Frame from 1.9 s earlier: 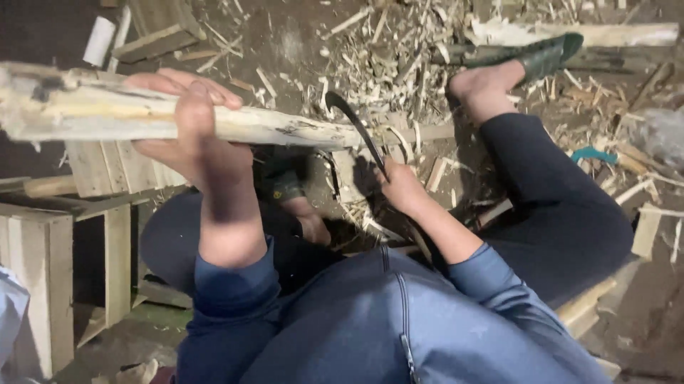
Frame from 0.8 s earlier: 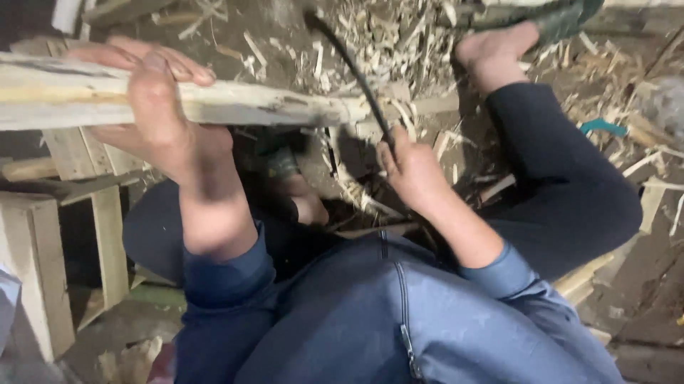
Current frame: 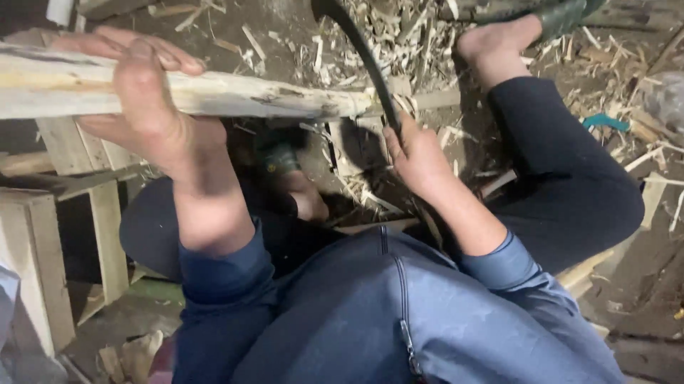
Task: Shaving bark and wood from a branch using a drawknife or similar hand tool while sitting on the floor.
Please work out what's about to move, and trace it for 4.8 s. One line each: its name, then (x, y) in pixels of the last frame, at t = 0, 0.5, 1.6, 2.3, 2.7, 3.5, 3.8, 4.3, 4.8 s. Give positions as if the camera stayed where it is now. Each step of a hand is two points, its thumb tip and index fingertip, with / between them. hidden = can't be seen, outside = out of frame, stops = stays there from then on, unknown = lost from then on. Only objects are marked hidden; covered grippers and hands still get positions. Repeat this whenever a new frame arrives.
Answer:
pale debarked branch: (187, 92) (189, 95) (198, 94) (253, 101) (288, 99) (336, 87) (331, 93) (338, 73) (341, 83)
curved hooked sickle knife: (391, 115) (379, 134) (404, 132) (420, 126) (400, 149) (378, 140) (365, 143) (365, 145) (376, 143)
left hand: (141, 54)/(112, 45) (141, 50)/(81, 13) (131, 42)/(99, 34) (240, 82)/(213, 49) (309, 77)/(294, 65) (309, 38)/(290, 45) (309, 42)/(289, 44) (325, 32)/(289, 43) (323, 46)/(306, 42)
right hand: (390, 137)/(392, 129) (386, 144)/(391, 134) (402, 142)/(402, 143) (418, 147)/(418, 138) (403, 174)/(401, 172) (380, 179)/(386, 165) (376, 173)/(381, 167) (379, 189)/(389, 173) (379, 172)/(385, 164)

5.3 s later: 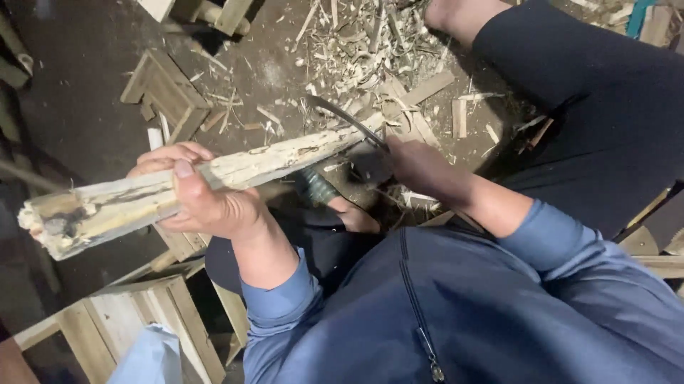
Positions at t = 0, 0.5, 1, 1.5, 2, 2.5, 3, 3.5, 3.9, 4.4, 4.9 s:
pale debarked branch: (214, 176) (210, 174) (205, 172) (205, 176) (198, 173) (193, 174) (194, 170) (192, 182) (185, 182) (188, 177) (203, 180)
curved hooked sickle knife: (383, 145) (348, 158) (364, 139) (379, 143) (377, 140) (379, 121) (364, 133) (377, 137) (385, 132) (384, 132) (407, 131)
left hand: (179, 166)/(171, 174) (176, 162)/(166, 170) (171, 166)/(162, 173) (168, 164)/(165, 174) (165, 164)/(159, 173) (153, 166)/(149, 174) (151, 162)/(142, 170) (154, 168)/(144, 176) (144, 169)/(137, 175) (148, 165)/(138, 168) (180, 176)/(155, 165)
right hand: (384, 158)/(385, 155) (371, 168)/(364, 152) (378, 159)/(380, 149) (388, 162)/(388, 148) (387, 158)/(385, 147) (380, 139)/(386, 134) (382, 144)/(387, 134) (395, 146)/(404, 147) (394, 146)/(396, 143) (381, 145)/(394, 149) (408, 139)/(400, 137)

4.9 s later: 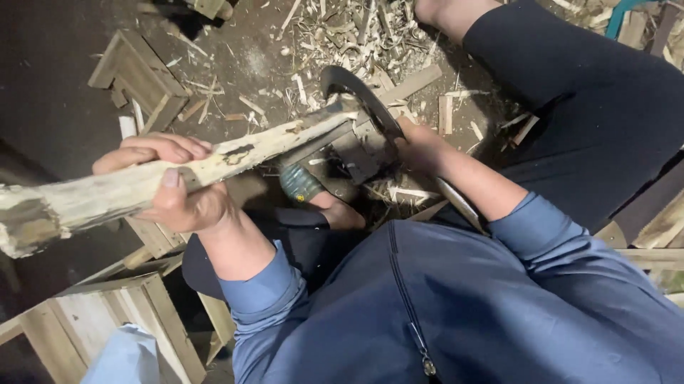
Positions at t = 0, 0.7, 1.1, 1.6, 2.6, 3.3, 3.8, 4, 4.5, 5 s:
pale debarked branch: (192, 173) (203, 169) (173, 174) (189, 170) (192, 183) (198, 176) (190, 163) (175, 170) (160, 184) (154, 170)
curved hooked sickle knife: (395, 133) (415, 116) (452, 159) (423, 160) (423, 164) (415, 155) (391, 137) (350, 157) (344, 147) (331, 141)
left hand: (168, 167)/(142, 155) (178, 166)/(156, 152) (145, 169)/(126, 157) (168, 163)/(146, 157) (171, 175)/(145, 174) (170, 176)/(144, 169) (196, 148)/(171, 137) (178, 149)/(159, 144) (155, 154)/(144, 157) (156, 143)/(155, 153)
right hand: (397, 141)/(389, 139) (420, 128)/(412, 133) (460, 182)/(465, 165) (438, 184)/(437, 173) (428, 177)/(428, 182) (417, 167)/(411, 167) (412, 154)/(414, 144) (371, 172)/(363, 165) (358, 171)/(361, 152) (361, 175)/(366, 164)

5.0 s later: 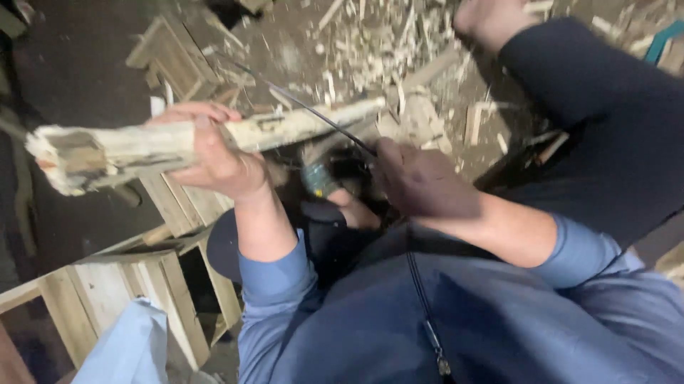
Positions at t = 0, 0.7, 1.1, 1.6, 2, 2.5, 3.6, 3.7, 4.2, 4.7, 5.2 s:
pale debarked branch: (192, 143) (189, 160) (189, 153) (187, 155) (190, 152) (184, 154) (211, 158) (195, 164) (214, 173) (208, 162) (198, 149)
curved hooked sickle knife: (353, 139) (373, 145) (367, 138) (382, 133) (382, 136) (397, 131) (404, 133) (403, 134) (394, 138) (365, 151) (365, 124)
left hand: (199, 116)/(194, 126) (191, 138)/(175, 136) (198, 131)/(168, 126) (203, 131)/(179, 126) (193, 127)/(159, 118) (204, 136)/(180, 132) (188, 132)/(162, 133) (201, 145)/(181, 143) (222, 150)/(200, 145) (215, 137)/(191, 134) (206, 135)/(183, 132)
right hand: (379, 174)/(385, 164) (378, 159)/(367, 138) (380, 157)/(391, 149) (396, 157)/(398, 147) (393, 152)/(395, 145) (408, 156)/(409, 139) (403, 141)/(403, 146) (407, 149)/(406, 148) (403, 158)/(409, 152) (376, 161)/(380, 153) (365, 143)/(377, 137)

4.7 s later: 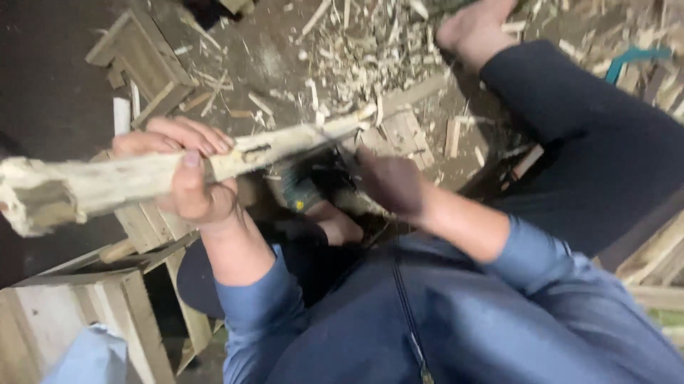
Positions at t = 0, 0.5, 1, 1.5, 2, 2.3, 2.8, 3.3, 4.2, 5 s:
pale debarked branch: (180, 173) (168, 158) (165, 159) (158, 155) (159, 159) (156, 169) (169, 165) (170, 169) (194, 161) (194, 155)
curved hooked sickle knife: (347, 156) (349, 129) (357, 124) (369, 122) (374, 135) (374, 136) (358, 138) (365, 141) (367, 132) (370, 138)
left hand: (188, 145)/(159, 141) (177, 141)/(150, 138) (165, 137)/(144, 132) (168, 136)/(143, 127) (168, 138)/(145, 132) (167, 144)/(124, 136) (177, 148)/(157, 148) (173, 142)/(160, 146) (171, 143)/(142, 139) (173, 145)/(151, 141)
right hand: (359, 167)/(363, 158) (349, 148)/(361, 143) (362, 153)/(376, 137) (374, 149)/(381, 145) (389, 155)/(389, 139) (375, 144)/(376, 155) (360, 170)/(365, 158) (366, 166)/(378, 153) (361, 150)/(375, 146) (387, 169)/(391, 160)

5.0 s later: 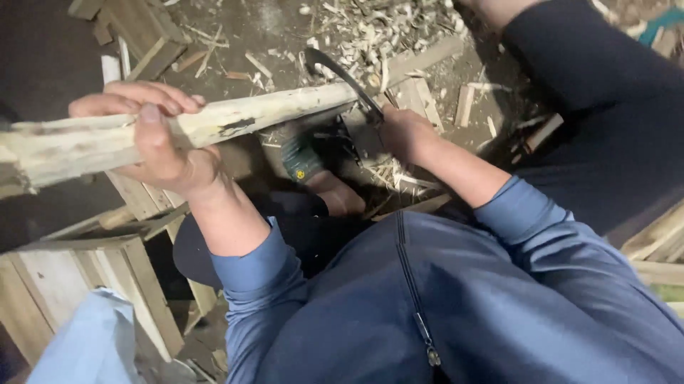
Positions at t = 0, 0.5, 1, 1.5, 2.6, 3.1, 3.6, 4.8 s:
pale debarked branch: (182, 129) (180, 138) (174, 144) (223, 146) (227, 140) (220, 136) (220, 138) (220, 146)
curved hooked sickle knife: (377, 112) (369, 115) (381, 115) (397, 118) (347, 124) (353, 116) (375, 100) (349, 112)
left hand: (157, 117)/(132, 111) (146, 114)/(128, 114) (141, 125)/(118, 122) (206, 170)/(182, 148) (188, 144)/(189, 137) (167, 136)/(175, 136) (186, 135)/(186, 133) (185, 158)/(171, 147)
right hand: (394, 147)/(399, 137) (378, 128)/(385, 124) (383, 127)/(380, 126) (393, 134)/(389, 131) (359, 154)/(364, 138) (366, 121)/(359, 141) (384, 126)/(387, 121) (360, 132)/(360, 121)

